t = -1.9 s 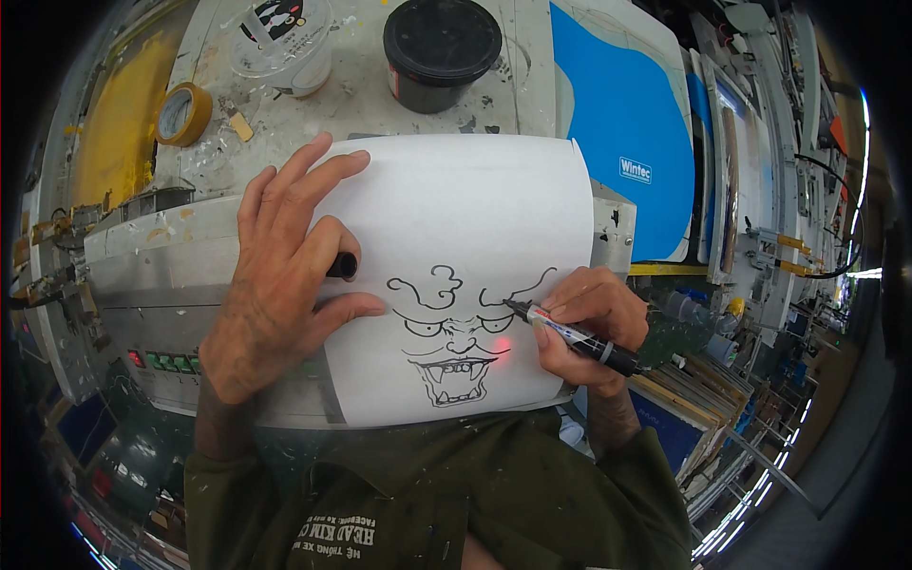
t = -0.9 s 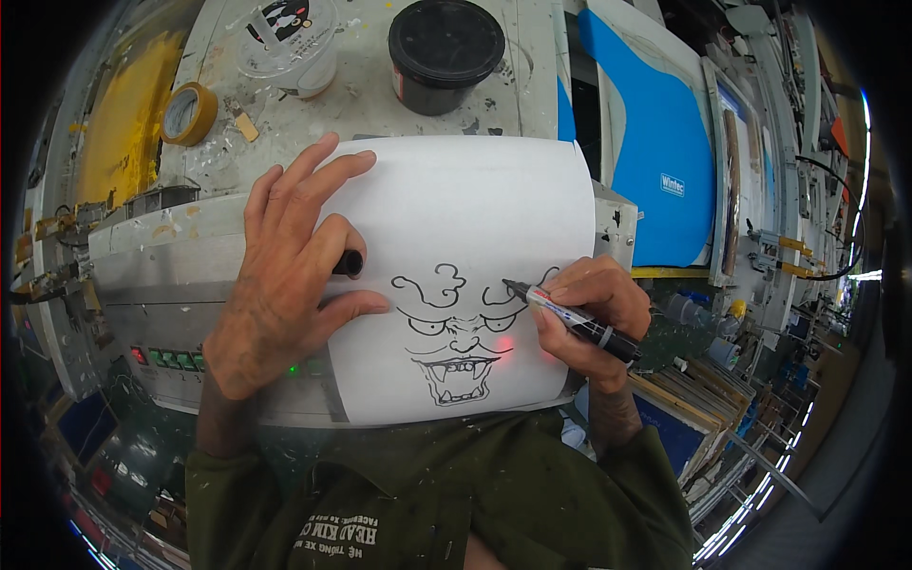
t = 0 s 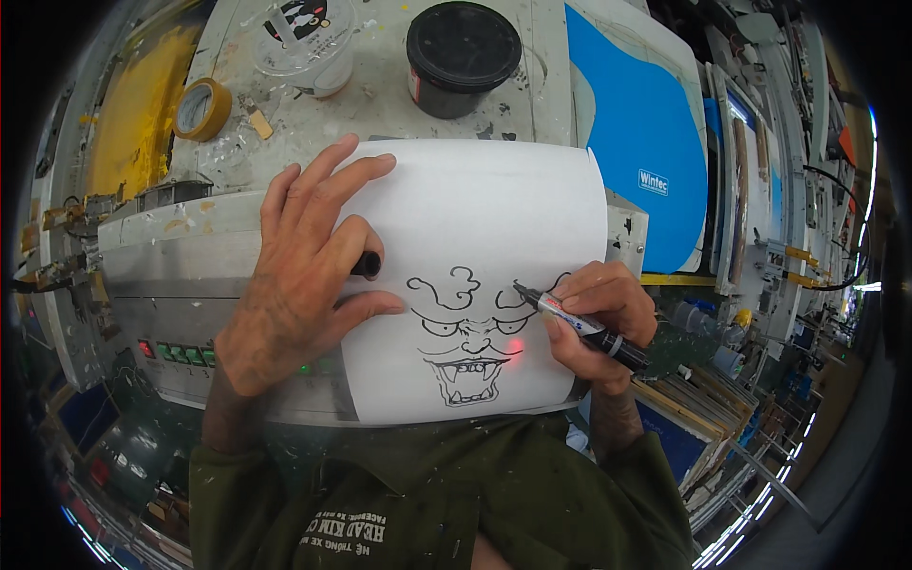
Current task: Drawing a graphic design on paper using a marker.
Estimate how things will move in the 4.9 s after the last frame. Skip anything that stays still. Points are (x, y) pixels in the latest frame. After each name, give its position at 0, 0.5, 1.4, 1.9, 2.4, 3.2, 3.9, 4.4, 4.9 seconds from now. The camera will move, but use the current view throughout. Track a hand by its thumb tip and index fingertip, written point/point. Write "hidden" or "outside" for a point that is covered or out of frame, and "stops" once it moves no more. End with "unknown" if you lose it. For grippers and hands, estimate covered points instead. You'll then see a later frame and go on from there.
black marker pen: (581, 325) (571, 335) (576, 309) (579, 315) (560, 341) (576, 337) (590, 314) (521, 304) (534, 324)
black marker cap: (366, 264) (363, 264) (368, 270) (371, 273) (375, 272) (373, 269) (403, 274) (399, 274) (397, 258)
white paper sheet with demon face drawing: (475, 281) (474, 281) (474, 281) (473, 281) (468, 291) (467, 294) (474, 293) (466, 292) (471, 301)
right hand: (543, 319)/(570, 305) (534, 323)/(557, 314) (533, 298)/(560, 285) (534, 314)/(564, 294) (524, 330)/(549, 319) (538, 320)/(567, 312) (552, 305)/(572, 289) (482, 309)/(493, 283) (500, 320)/(513, 302)

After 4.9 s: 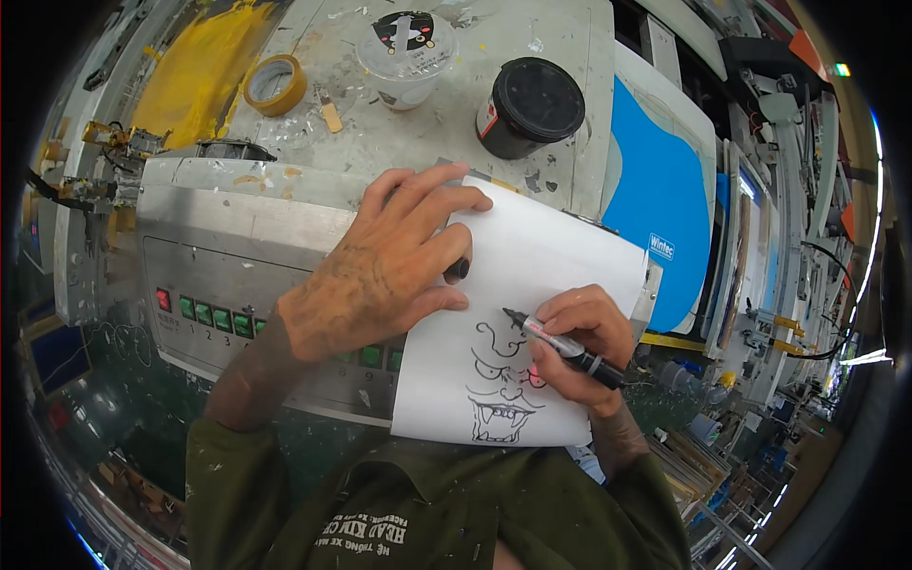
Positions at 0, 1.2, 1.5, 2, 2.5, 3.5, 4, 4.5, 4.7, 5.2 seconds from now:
black marker pen: (563, 346) (548, 325) (545, 325) (577, 336) (564, 321) (581, 312) (561, 366) (592, 274) (569, 314) (549, 322)
black marker cap: (457, 268) (454, 255) (454, 256) (454, 257) (454, 259) (451, 260) (454, 282) (440, 246) (451, 254) (447, 245)
right hand: (532, 340)/(549, 324) (509, 324)/(529, 301) (507, 325)/(526, 302) (543, 329)/(560, 316) (526, 321)/(548, 299) (542, 312)/(563, 290) (530, 368)/(544, 351) (555, 282)/(571, 260) (535, 311)/(551, 286) (514, 316)/(533, 300)

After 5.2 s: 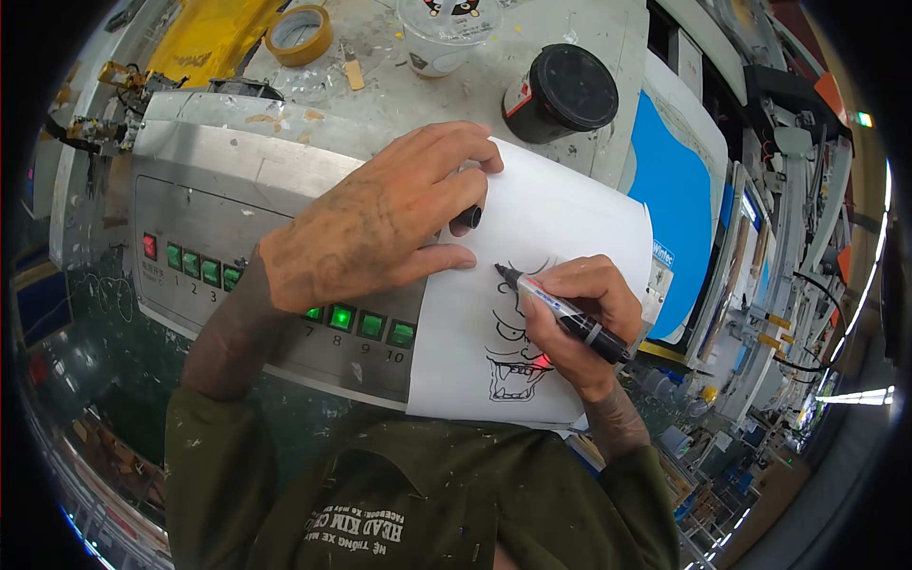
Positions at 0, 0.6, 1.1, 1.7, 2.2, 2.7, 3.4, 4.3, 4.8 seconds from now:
black marker pen: (561, 311) (548, 316) (540, 341) (577, 315) (627, 359) (594, 354) (546, 333) (544, 350) (602, 352)
black marker cap: (469, 217) (474, 218) (472, 218) (468, 196) (455, 222) (466, 229) (475, 230) (469, 231) (465, 231)
left hand: (460, 259)/(450, 221) (461, 259)/(450, 222) (460, 258)/(447, 223) (471, 253)/(457, 203) (450, 285)/(446, 227) (452, 289)/(452, 227) (449, 299)/(454, 230) unknown
right hand: (525, 301)/(548, 286) (510, 306)/(535, 287) (506, 333)/(521, 320) (544, 311)/(571, 290) (609, 346)/(629, 334) (560, 345)/(587, 327) (512, 317)/(533, 305) (509, 340)/(529, 330) (561, 342)/(584, 338)

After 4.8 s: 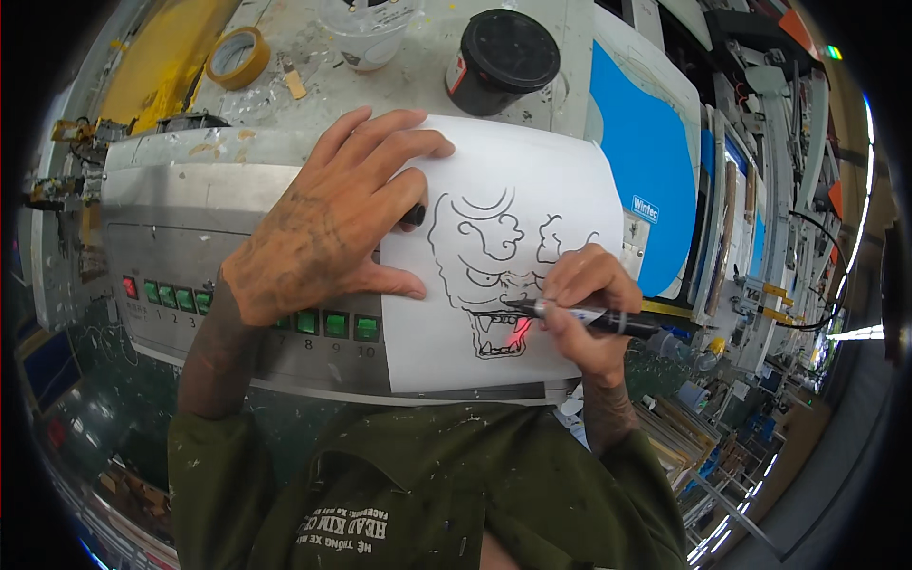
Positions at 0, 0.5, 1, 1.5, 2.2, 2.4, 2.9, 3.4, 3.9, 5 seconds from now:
black marker pen: (581, 318) (592, 357) (580, 359) (594, 347) (603, 332) (608, 329) (619, 312) (627, 309) (615, 319) (618, 304)
black marker cap: (413, 215) (390, 211) hidden hidden (390, 216) (390, 216) (390, 218) (396, 229) (388, 225) (381, 231)
right hand: (536, 313)/(558, 306) (560, 339)/(582, 336) (549, 345)/(572, 341) (562, 331)/(586, 326) (574, 312)/(600, 310) (578, 306)/(605, 305) (590, 290)/(615, 290) (604, 287)/(626, 286) (585, 299)/(607, 301) (587, 283)/(606, 280)

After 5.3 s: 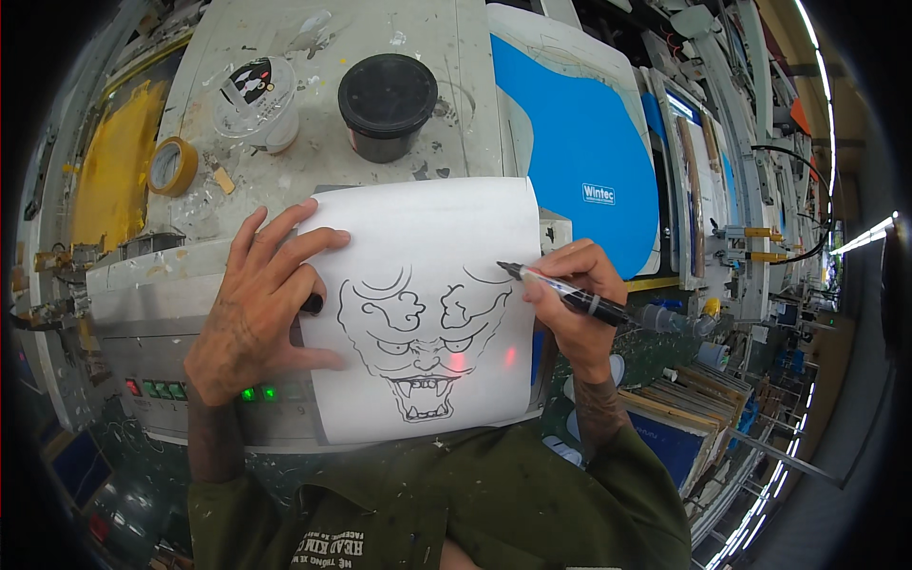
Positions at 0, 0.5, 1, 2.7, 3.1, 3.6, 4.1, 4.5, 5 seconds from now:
black marker pen: (563, 292) (540, 287) (587, 275) (466, 397) (453, 362) (449, 381) (445, 370) (445, 374) (470, 306)
black marker cap: (312, 304) (309, 305) (310, 304) (340, 322) stops
white paper sheet with demon face drawing: (425, 306) (424, 306) (423, 306) (419, 380) (416, 378) stops
left hand: (341, 368)/(300, 309) (340, 372)/(299, 311) (340, 371)/(298, 310) (351, 363)/(322, 332) (348, 349)/(323, 321) (346, 366)/(325, 333) stops
right hand: (529, 284)/(548, 272) (500, 279)/(517, 268) (548, 266)/(565, 257) (439, 411)/(441, 397) (428, 371)/(424, 356) (422, 387)/(426, 377) (420, 380)/(423, 364) (422, 385)/(424, 371) (431, 322)/(441, 293)

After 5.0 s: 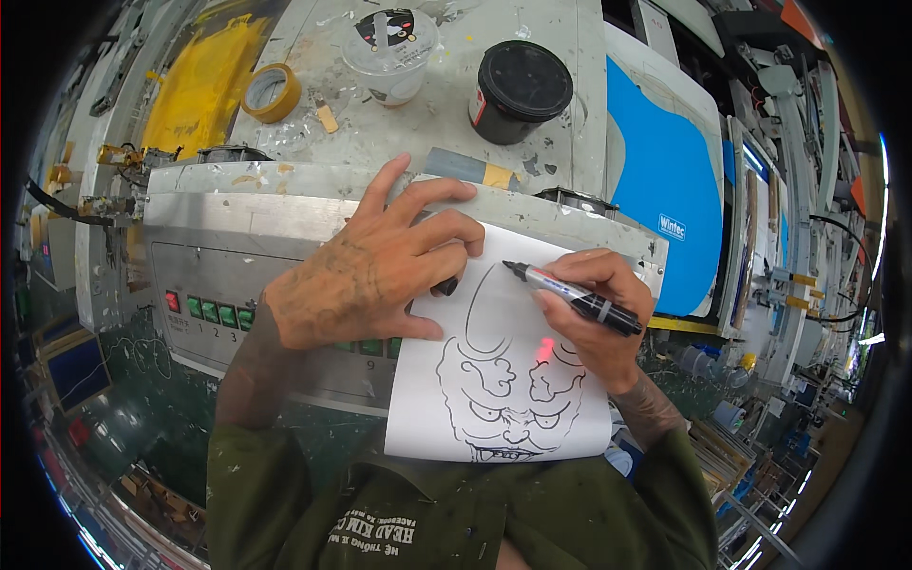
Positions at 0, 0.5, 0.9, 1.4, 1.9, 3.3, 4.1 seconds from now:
black marker pen: (573, 295) (561, 303) (559, 321) (563, 339) (583, 343) (617, 345) (643, 350)
black marker cap: (445, 285) (446, 286) (444, 286) (443, 285) (438, 287) (422, 261) (416, 264)
white paper sheet with demon face drawing: (510, 348) (510, 346) (508, 346) (507, 346) (511, 346) (521, 326) (520, 331)
left hand: (427, 332)/(427, 288) (428, 330)/(427, 288) (426, 330)/(424, 288) (426, 330)/(425, 288) (425, 330)/(422, 290) (426, 315)/(415, 267) (425, 319)/(412, 269)
right hand: (530, 303)/(550, 276) (526, 311)/(543, 284) (527, 328)/(539, 304) (534, 346)/(547, 329) (545, 353)/(561, 339) (588, 343)/(608, 332) (616, 340)/(635, 335)

